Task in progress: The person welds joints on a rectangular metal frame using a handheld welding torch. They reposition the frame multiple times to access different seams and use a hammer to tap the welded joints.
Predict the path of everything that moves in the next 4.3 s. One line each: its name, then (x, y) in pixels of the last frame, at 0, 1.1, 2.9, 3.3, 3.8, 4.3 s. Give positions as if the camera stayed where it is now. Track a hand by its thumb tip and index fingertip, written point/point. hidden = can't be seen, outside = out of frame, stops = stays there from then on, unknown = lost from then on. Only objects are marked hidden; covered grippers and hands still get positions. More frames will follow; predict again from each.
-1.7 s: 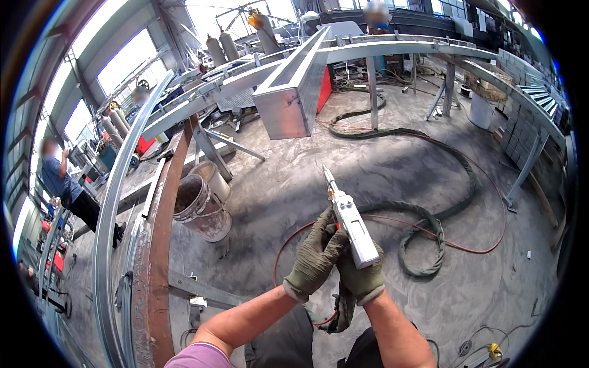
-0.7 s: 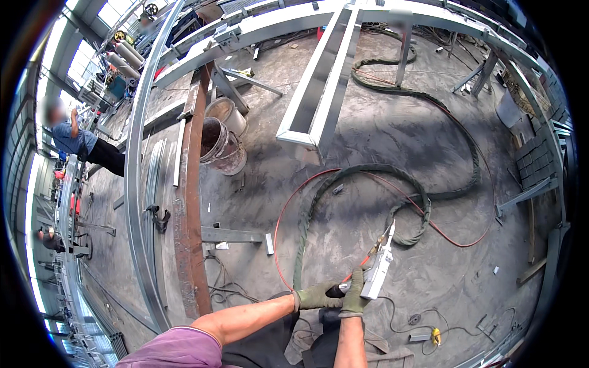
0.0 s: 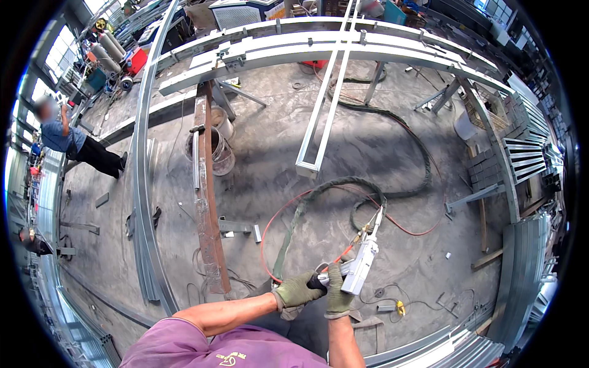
white handheld welding torch with hose: (362, 260) (565, 208) (415, 84) (416, 75) (415, 74) (420, 69)
long rectangular silver metal frame: (335, 75) (335, 75) (326, 49) (323, 50) (323, 46) (334, 37)
left hand: (324, 293)/(319, 281) (368, 137)/(362, 132) (337, 44)/(318, 44) (328, 47)/(315, 44) (334, 52)/(312, 39) (345, 40)/(323, 32)
right hand: (330, 268)/(342, 258) (561, 198)/(564, 195) (416, 87)/(418, 86) (414, 77)/(418, 79) (413, 76)/(417, 77) (417, 70)/(421, 70)

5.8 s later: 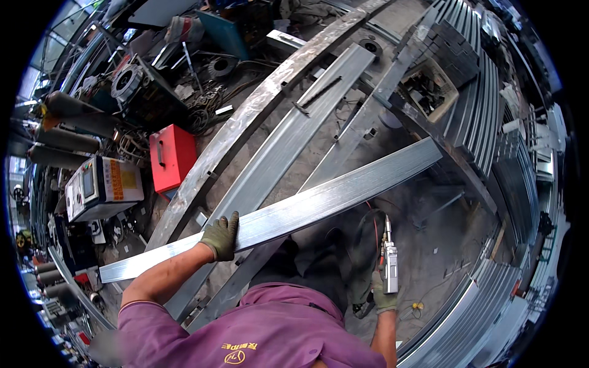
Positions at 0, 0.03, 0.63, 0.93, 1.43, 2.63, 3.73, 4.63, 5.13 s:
white handheld welding torch with hose: (390, 264) (389, 266) (405, 276) (418, 251) (446, 222) (447, 196) stops
long rectangular silver metal frame: (262, 225) (263, 224) (289, 202) (287, 188) (309, 183) (363, 174) stops
left hand: (229, 253)/(232, 213) (229, 250)/(233, 210) (234, 224)/(246, 186) (224, 197)/(228, 189) (285, 181)/(283, 162) (390, 190)/(393, 161) stops
right hand: (374, 274)/(380, 268) (374, 276)/(379, 269) (389, 282)/(395, 277) (404, 260)/(409, 253) (434, 228)/(435, 228) (434, 198)/(436, 199) stops

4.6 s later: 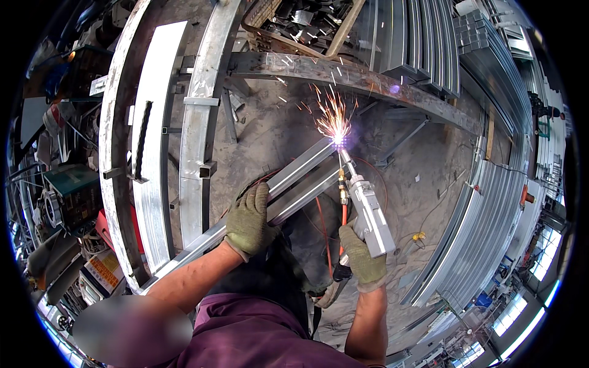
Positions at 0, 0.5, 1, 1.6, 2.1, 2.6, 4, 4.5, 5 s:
white handheld welding torch with hose: (369, 212) (368, 214) (368, 218) (363, 222) (373, 216) (369, 212) (366, 214) (363, 218) (362, 223)
right hand: (343, 228)/(348, 229) (343, 230)/(348, 233) (342, 234)/(345, 237) (339, 241)/(342, 239) (346, 233)/(348, 234) (344, 228)/(346, 231) (340, 232)/(346, 233) (338, 236)/(343, 240) (336, 239)/(341, 242)

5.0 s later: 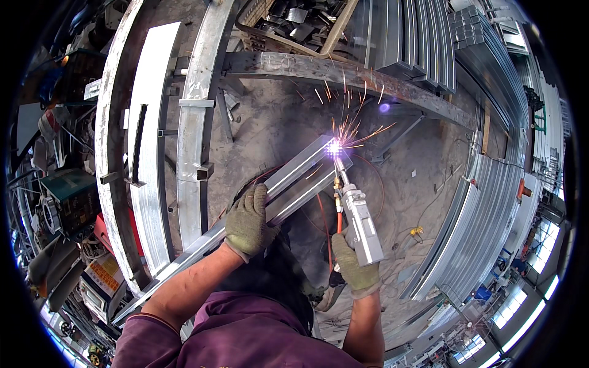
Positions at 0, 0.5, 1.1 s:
white handheld welding torch with hose: (360, 222) (374, 239) (452, 188)
right hand: (335, 238)/(340, 240) (346, 256)/(351, 251) (440, 225)/(445, 208)

